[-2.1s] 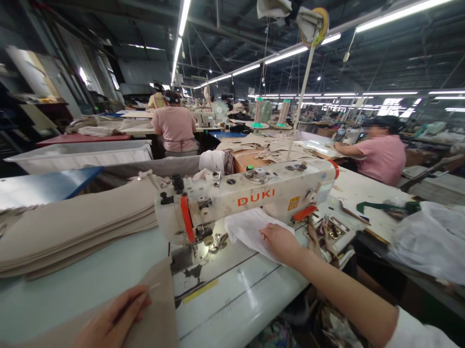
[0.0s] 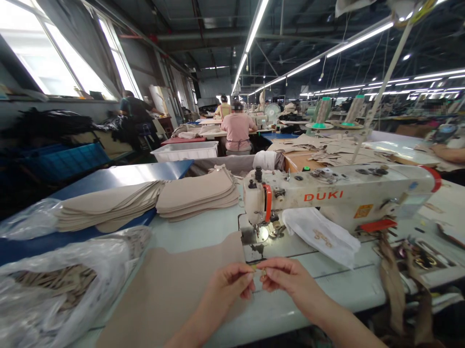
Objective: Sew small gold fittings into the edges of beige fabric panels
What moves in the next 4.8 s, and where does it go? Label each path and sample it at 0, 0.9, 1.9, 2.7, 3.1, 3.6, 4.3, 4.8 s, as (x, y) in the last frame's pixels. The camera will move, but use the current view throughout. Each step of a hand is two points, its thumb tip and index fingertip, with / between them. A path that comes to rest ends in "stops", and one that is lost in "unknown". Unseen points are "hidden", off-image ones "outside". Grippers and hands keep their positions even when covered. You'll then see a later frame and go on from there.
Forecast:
beige fabric panel: (174, 293) (174, 293) (174, 293) (174, 293) (174, 293) (174, 293) (182, 286) (195, 289)
small gold ring fitting: (261, 275) (256, 280) (256, 285) (260, 281) (261, 285) (263, 287) (257, 280) (246, 252)
short beige fabric strip: (254, 271) (249, 281) (254, 289) (257, 282) (257, 287) (260, 287) (264, 279) (252, 251)
left hand: (257, 275)/(257, 281) (253, 275)/(254, 277) (248, 295)/(250, 293) (262, 288)/(251, 284) (255, 285)/(250, 287) (255, 289)/(253, 289) (232, 258)/(238, 249) (244, 263)/(243, 245)
right hand: (263, 269)/(256, 269) (256, 278)/(261, 280) (259, 301)/(262, 297) (264, 284)/(265, 293) (264, 286)/(263, 283) (267, 291)/(267, 297) (270, 285)/(269, 286) (255, 254)/(254, 254)

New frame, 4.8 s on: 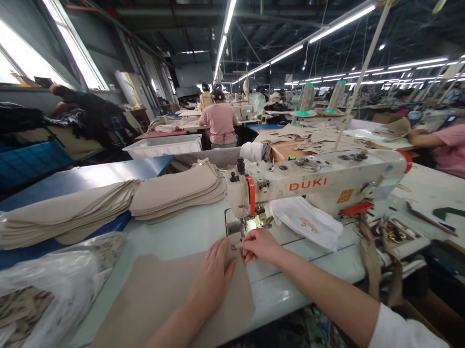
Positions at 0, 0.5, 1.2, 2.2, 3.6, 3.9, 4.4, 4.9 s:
beige fabric panel: (178, 295) (177, 297) (178, 297) (179, 296) (179, 293) (177, 296) (178, 298) (193, 274)
left hand: (232, 259)/(230, 241) (236, 244)/(239, 252) (236, 245)/(240, 251) (238, 245)/(240, 251) (240, 244)/(241, 250) (240, 244)/(241, 250) (238, 245)/(242, 248) (245, 233)/(249, 235)
right hand: (243, 248)/(242, 249) (241, 247)/(240, 249) (257, 270)/(253, 274) (242, 271)/(241, 270) (242, 271)/(242, 269) (242, 269)/(242, 267) (243, 261)/(243, 259) (250, 246)/(250, 246)

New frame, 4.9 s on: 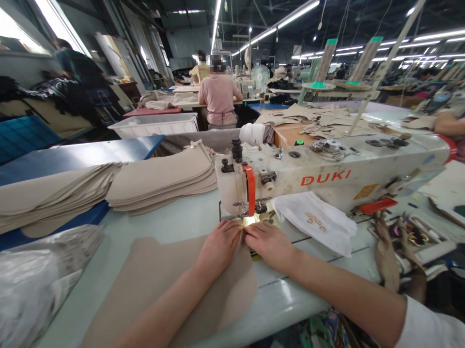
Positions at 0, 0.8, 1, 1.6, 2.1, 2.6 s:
beige fabric panel: (174, 285) (177, 274) (177, 276) (174, 279) (176, 272) (178, 268)
left hand: (242, 231)/(247, 232) (241, 225)/(246, 227) (241, 225)/(245, 227) (238, 238)/(244, 226) (235, 235)/(241, 224) (235, 234)/(241, 224)

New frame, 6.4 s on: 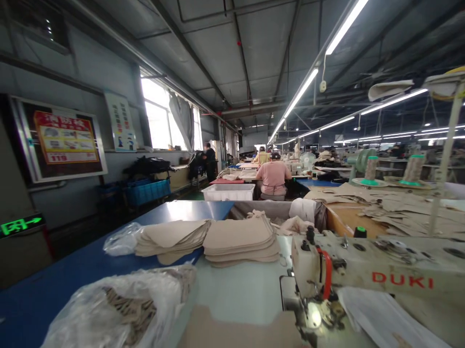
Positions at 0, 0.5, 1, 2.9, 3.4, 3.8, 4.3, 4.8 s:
small gold ring fitting: hidden hidden hidden hidden hidden (396, 340) outside outside

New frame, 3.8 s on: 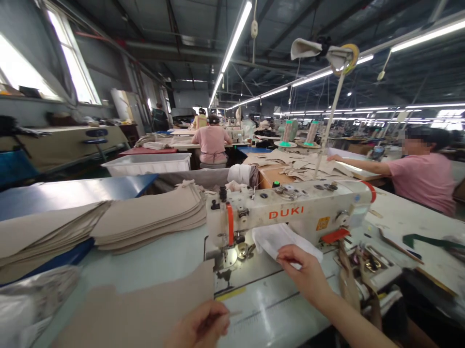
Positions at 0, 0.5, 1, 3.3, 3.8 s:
short beige fabric strip: hidden (226, 306) (215, 302) hidden hidden
small gold ring fitting: (278, 258) (235, 303) (222, 303) hidden hidden
right hand: (281, 258)/(277, 258) (239, 299)/(237, 307) (224, 299)/(223, 296) unknown

